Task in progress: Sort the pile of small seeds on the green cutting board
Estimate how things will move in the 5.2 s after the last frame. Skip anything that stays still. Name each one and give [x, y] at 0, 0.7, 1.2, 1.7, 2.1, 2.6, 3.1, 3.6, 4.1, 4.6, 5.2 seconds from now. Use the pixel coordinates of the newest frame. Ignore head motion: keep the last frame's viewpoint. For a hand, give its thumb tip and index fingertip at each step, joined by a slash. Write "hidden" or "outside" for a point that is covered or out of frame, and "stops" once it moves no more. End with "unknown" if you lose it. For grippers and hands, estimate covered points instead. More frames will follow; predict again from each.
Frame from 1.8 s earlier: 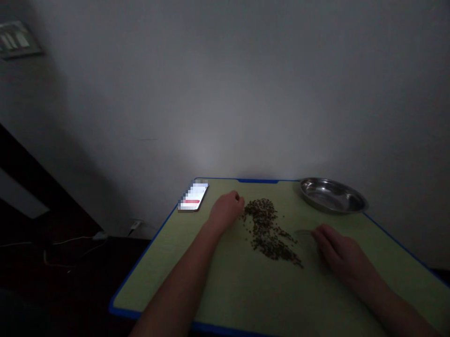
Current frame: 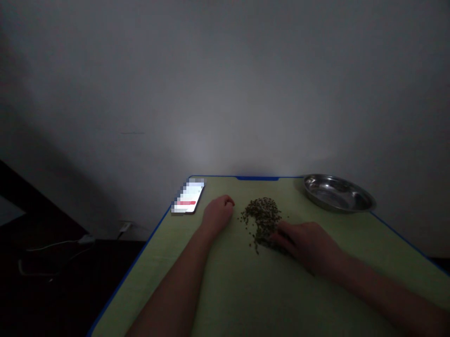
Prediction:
clear plastic protractor: [277, 244] [270, 252] [275, 233] [271, 237] [273, 228] [271, 230] [262, 227] [291, 235] [325, 263] [294, 247] [287, 228]
pile of small dark seeds: [265, 222] [263, 220] [262, 214] [261, 215] [261, 213] [259, 212] [258, 209] [268, 216] stops
right hand: [274, 236]/[282, 239] [268, 243]/[275, 249] [273, 225]/[280, 232] [268, 228]/[276, 235] [272, 219]/[280, 225] [268, 221]/[275, 227] [260, 218]/[268, 221] [288, 227]/[297, 235] [325, 254]/[334, 262] [294, 237]/[302, 240] [284, 218]/[292, 220]

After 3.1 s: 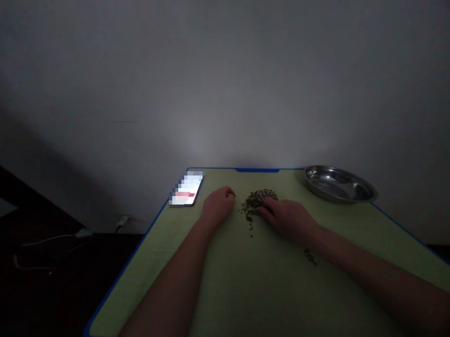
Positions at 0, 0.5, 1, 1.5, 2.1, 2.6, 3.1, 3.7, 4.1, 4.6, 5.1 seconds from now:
clear plastic protractor: [263, 218] [292, 225] [325, 252] [295, 238] [288, 219] [284, 227] [282, 233] [303, 233] [315, 250] [309, 246] [305, 244]
pile of small dark seeds: [258, 200] [268, 207] stops
right hand: [261, 210]/[268, 212] [290, 218]/[298, 225] [327, 243]/[335, 251] [295, 228]/[302, 230] [285, 209]/[293, 211] [284, 217]/[291, 220] [282, 223]/[288, 225] [300, 225]/[310, 233] [315, 242]/[323, 252] [309, 239]/[314, 246] [305, 238]/[313, 244]

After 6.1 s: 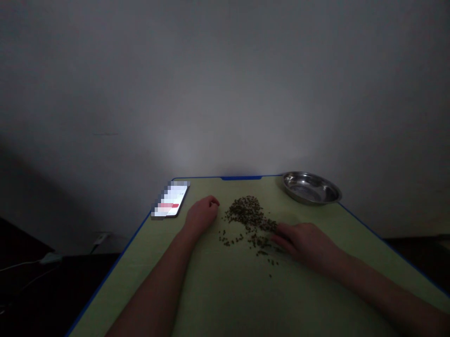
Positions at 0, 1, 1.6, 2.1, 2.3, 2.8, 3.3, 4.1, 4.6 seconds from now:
clear plastic protractor: [276, 246] [262, 245] [248, 244] [244, 239] [242, 239] [239, 235] [241, 233] [229, 229] [219, 238]
pile of small dark seeds: [248, 214] [243, 214] [240, 213] [241, 212] [239, 212] [238, 210] [238, 210] [240, 207] [243, 206]
left hand: [213, 204]/[218, 206] [213, 205]/[218, 206] [213, 206]/[218, 206] [213, 206]/[218, 206] [213, 206]/[218, 206] [214, 206]/[218, 206] [213, 206]/[218, 206] [208, 202]/[214, 201] [200, 195]/[206, 193]
right hand: [273, 237]/[283, 241] [261, 237]/[270, 240] [246, 234]/[254, 237] [243, 230]/[251, 233] [241, 231]/[249, 233] [236, 227]/[245, 231] [241, 225]/[247, 229] [226, 220]/[233, 221] [212, 233]/[219, 227]

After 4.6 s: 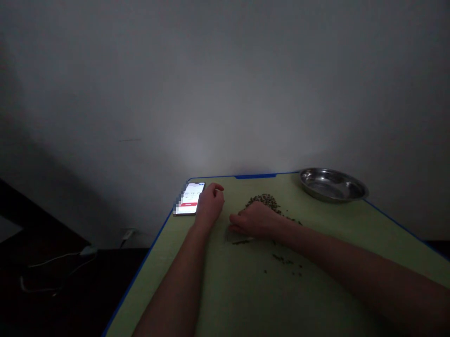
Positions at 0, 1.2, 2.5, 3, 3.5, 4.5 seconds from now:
clear plastic protractor: [238, 234] [265, 276] [274, 299] [266, 261] [265, 244] [275, 244]
pile of small dark seeds: [262, 202] [274, 210] stops
left hand: [218, 193]/[222, 190] [222, 196]/[227, 194] [225, 201]/[231, 198] [225, 200]/[230, 199] [225, 202]/[231, 199] [227, 203]/[232, 201]
right hand: [231, 229]/[237, 223] [259, 266]/[265, 255] [258, 297]/[266, 279] [261, 256]/[263, 247] [263, 240]/[265, 239] [270, 237]/[274, 239]

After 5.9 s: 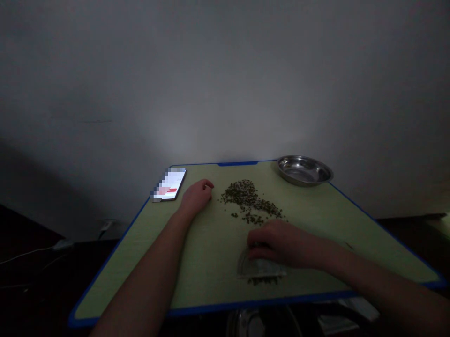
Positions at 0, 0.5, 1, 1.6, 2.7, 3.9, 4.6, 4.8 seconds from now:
clear plastic protractor: [260, 267] [266, 281] [268, 287] [269, 286] [287, 221] [302, 220] [302, 229] [300, 228]
right hand: [250, 257]/[254, 257] [254, 267]/[258, 269] [255, 275]/[260, 274] [257, 274]/[262, 278] [278, 213]/[286, 223] [295, 211]/[307, 220] [296, 216]/[309, 227] [294, 215]/[306, 225]

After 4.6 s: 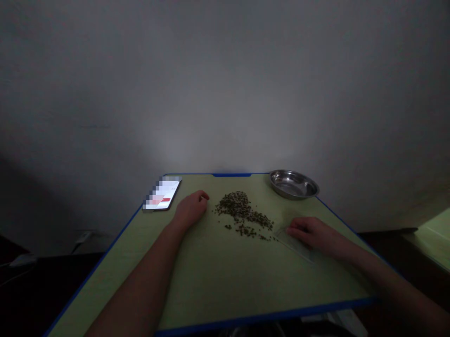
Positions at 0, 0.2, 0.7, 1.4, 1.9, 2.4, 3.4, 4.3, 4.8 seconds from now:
clear plastic protractor: [293, 242] [292, 241] [291, 240] [290, 239] [287, 243] [285, 246] [272, 241] [276, 247] [276, 232]
right hand: [287, 229]/[299, 240] [286, 228]/[297, 238] [285, 227]/[293, 239] [285, 225]/[293, 237] [281, 230]/[290, 241] [280, 233]/[287, 244] [267, 230]/[273, 241] [271, 239]/[281, 250] [266, 223]/[273, 233]

